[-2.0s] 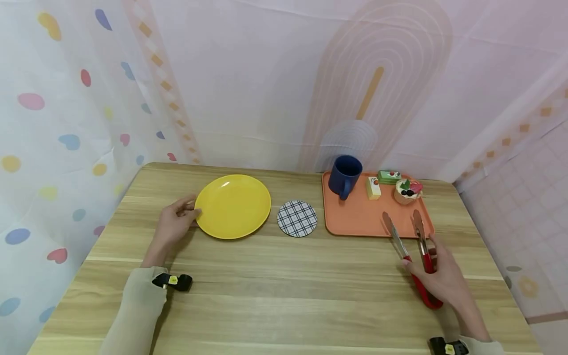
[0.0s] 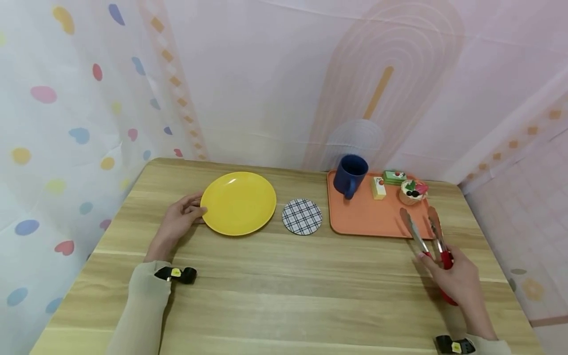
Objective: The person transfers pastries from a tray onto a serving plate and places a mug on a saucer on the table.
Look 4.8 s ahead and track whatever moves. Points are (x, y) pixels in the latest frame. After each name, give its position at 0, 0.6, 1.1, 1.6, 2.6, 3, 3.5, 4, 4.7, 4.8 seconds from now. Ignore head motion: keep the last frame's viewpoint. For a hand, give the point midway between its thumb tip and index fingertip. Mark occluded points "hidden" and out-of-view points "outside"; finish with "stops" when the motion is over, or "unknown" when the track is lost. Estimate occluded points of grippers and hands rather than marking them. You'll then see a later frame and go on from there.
metal tongs with red handles: (436, 252) (437, 244) (438, 235) (436, 232) (429, 222) stops
right hand: (415, 250) (416, 243) (418, 233) (417, 229) (410, 220) (411, 220) (411, 220) (408, 221) stops

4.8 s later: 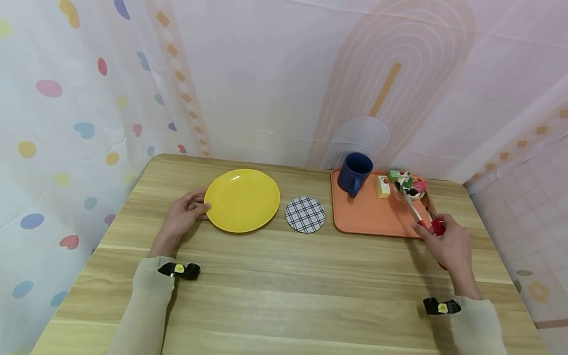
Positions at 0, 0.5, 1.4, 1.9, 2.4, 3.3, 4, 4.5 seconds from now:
metal tongs with red handles: (430, 222) (423, 223) (405, 221) (400, 219) (391, 217) (372, 213) (358, 211) (346, 211)
round fruit tart: (413, 188) (406, 187) (387, 186) (379, 183) (371, 181) (350, 179) (335, 178) (323, 180)
right hand: (409, 220) (402, 221) (386, 220) (380, 218) (372, 217) (352, 214) (339, 213) (327, 212)

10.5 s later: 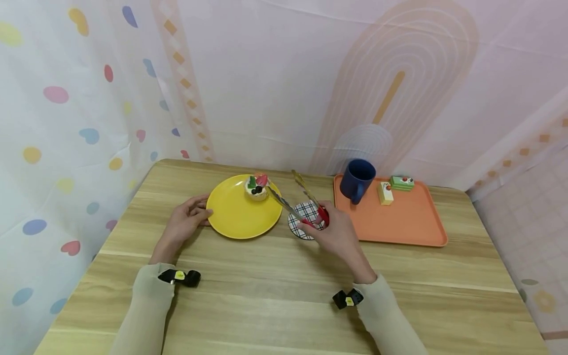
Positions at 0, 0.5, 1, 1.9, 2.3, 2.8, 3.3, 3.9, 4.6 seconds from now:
metal tongs with red handles: (311, 214) (325, 211) (341, 206) (373, 199) (387, 199) (399, 201) (408, 204) (410, 212) (409, 218)
right hand: (294, 214) (308, 210) (323, 206) (352, 200) (365, 198) (377, 200) (385, 204) (392, 209) (391, 217)

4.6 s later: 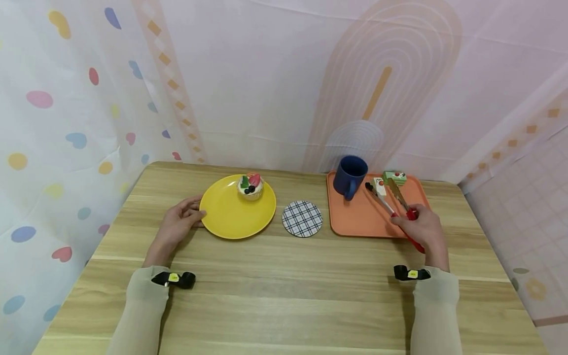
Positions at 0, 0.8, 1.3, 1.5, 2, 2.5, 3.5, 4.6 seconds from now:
metal tongs with red handles: (402, 213) (399, 214) (401, 214) (400, 214) (402, 212) (404, 207) (405, 200) (384, 197)
yellow cake slice: (379, 188) (379, 188) (379, 186) (379, 185) (380, 181) (379, 174) (378, 162) (354, 159)
right hand: (384, 213) (382, 213) (382, 212) (382, 211) (383, 209) (384, 204) (384, 196) (362, 195)

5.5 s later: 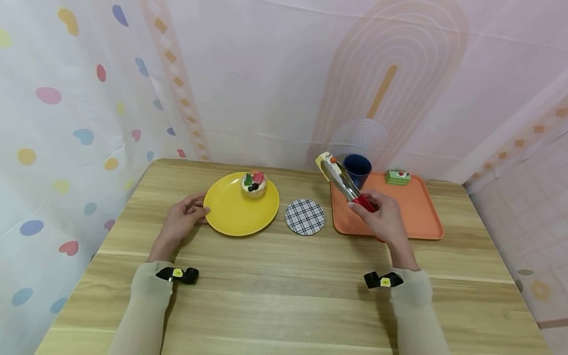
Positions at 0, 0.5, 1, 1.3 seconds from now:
metal tongs with red handles: (359, 199) (338, 203) (323, 204) (312, 204)
yellow cake slice: (328, 164) (304, 171) (287, 173) (275, 174)
right hand: (338, 199) (319, 205) (304, 207) (292, 208)

